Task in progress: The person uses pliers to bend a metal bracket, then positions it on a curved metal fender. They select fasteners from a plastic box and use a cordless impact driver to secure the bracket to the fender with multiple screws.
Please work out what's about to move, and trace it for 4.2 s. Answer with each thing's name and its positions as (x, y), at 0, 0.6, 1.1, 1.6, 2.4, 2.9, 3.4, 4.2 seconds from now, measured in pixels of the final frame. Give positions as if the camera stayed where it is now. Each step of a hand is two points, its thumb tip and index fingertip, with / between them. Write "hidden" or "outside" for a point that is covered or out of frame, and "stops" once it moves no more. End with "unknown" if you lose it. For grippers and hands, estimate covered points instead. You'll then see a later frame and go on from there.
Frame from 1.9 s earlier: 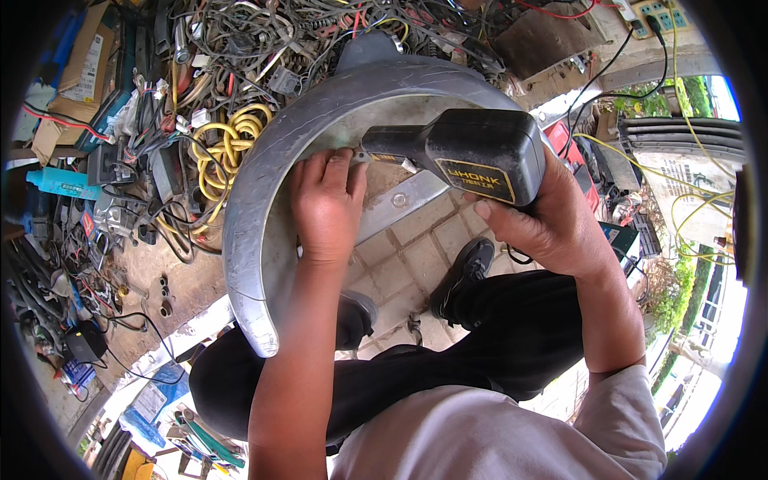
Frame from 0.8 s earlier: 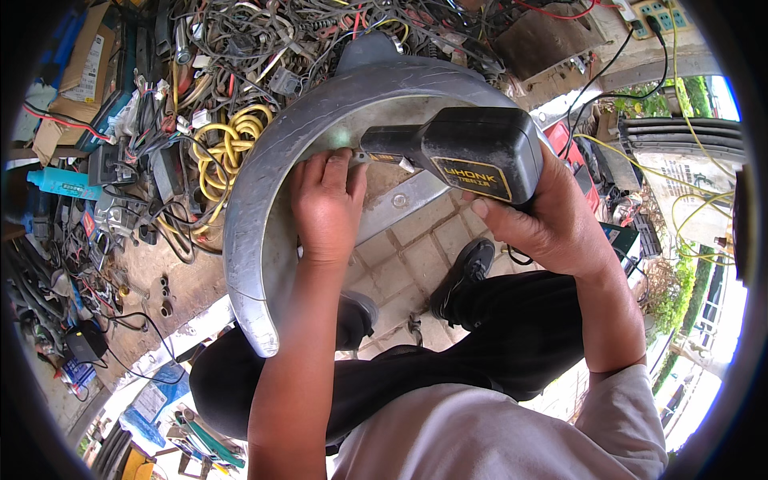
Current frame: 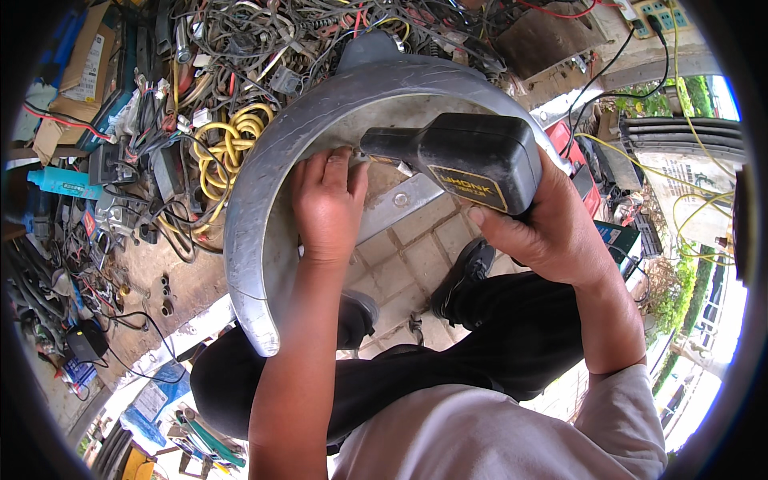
black plastic welding gun with yellow label: (463, 157) (462, 159) (462, 160) (462, 158) (461, 159) (460, 159) (476, 157) (412, 261)
right hand: (480, 216)/(484, 135) (480, 220)/(485, 138) (478, 219)/(483, 142) (479, 218)/(487, 140) (479, 221)/(487, 138) (480, 220)/(487, 143) (491, 224)/(495, 146) (434, 276)/(421, 249)

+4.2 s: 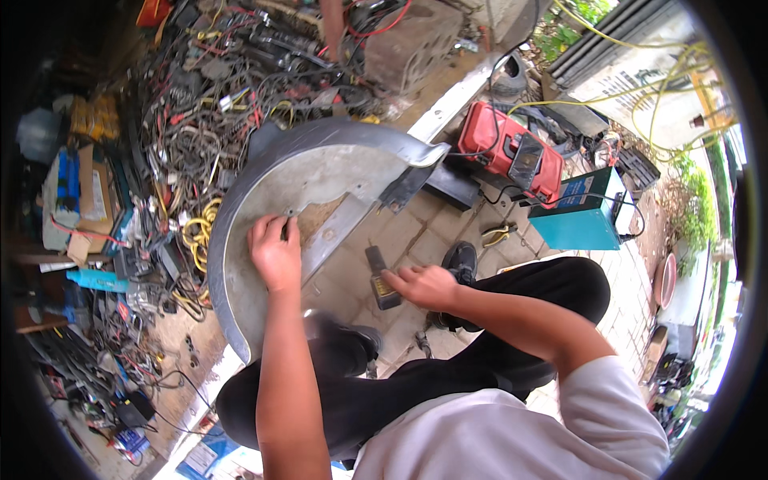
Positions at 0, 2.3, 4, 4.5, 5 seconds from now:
left hand: (291, 221)/(285, 219) (358, 246)/(377, 235) (421, 338)/(424, 305) (382, 331)/(380, 308) (371, 304)/(370, 287)
right hand: (407, 290)/(386, 271) (404, 323)/(399, 289) (561, 315)/(566, 308) (397, 321)/(389, 323) (407, 278)/(405, 269)

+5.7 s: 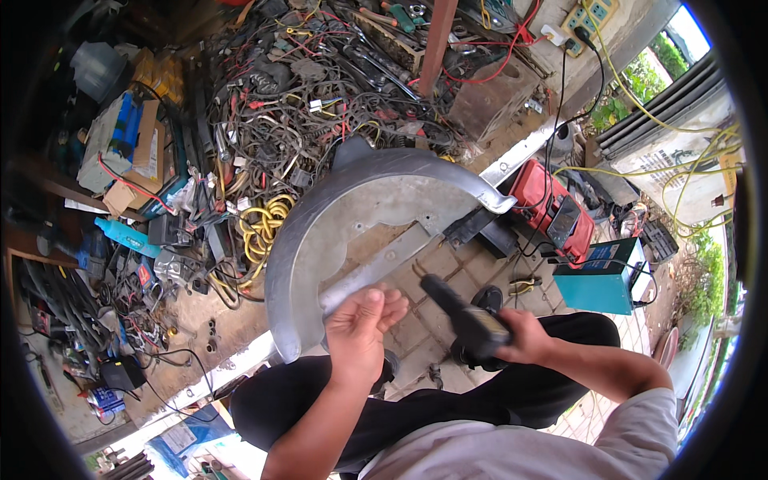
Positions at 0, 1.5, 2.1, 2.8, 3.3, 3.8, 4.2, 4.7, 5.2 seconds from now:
black plastic welding gun with yellow label: (470, 322) (498, 324) (489, 315) (473, 331) (415, 217) (404, 200) stops
left hand: (372, 296)/(381, 292) (343, 288)/(359, 269) (335, 279)/(347, 260) (370, 279)/(383, 274) (381, 276)/(359, 250) (370, 269)/(355, 243) stops
right hand: (488, 350)/(493, 321) (477, 368)/(472, 360) (479, 361)/(473, 337) (493, 354)/(479, 309) (445, 249)/(436, 202) (435, 231)/(433, 194) stops

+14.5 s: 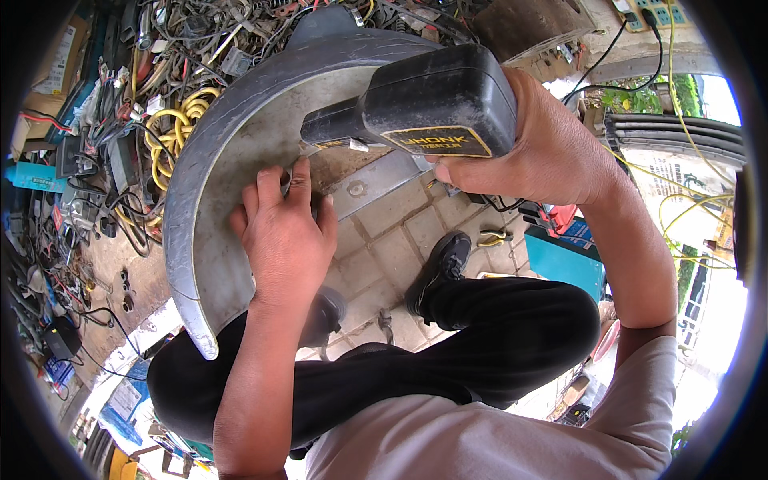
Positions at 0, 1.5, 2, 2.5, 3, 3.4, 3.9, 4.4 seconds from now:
black plastic welding gun with yellow label: (424, 108) (573, 228) (387, 267) (400, 257) (608, 336) stops
right hand: (452, 163)/(442, 110) (565, 301)/(551, 206) (376, 264)/(363, 245) (371, 252)/(367, 245) (530, 274)/(532, 271) (466, 317)/(465, 314) (462, 323)/(460, 323) (469, 325)/(471, 328)

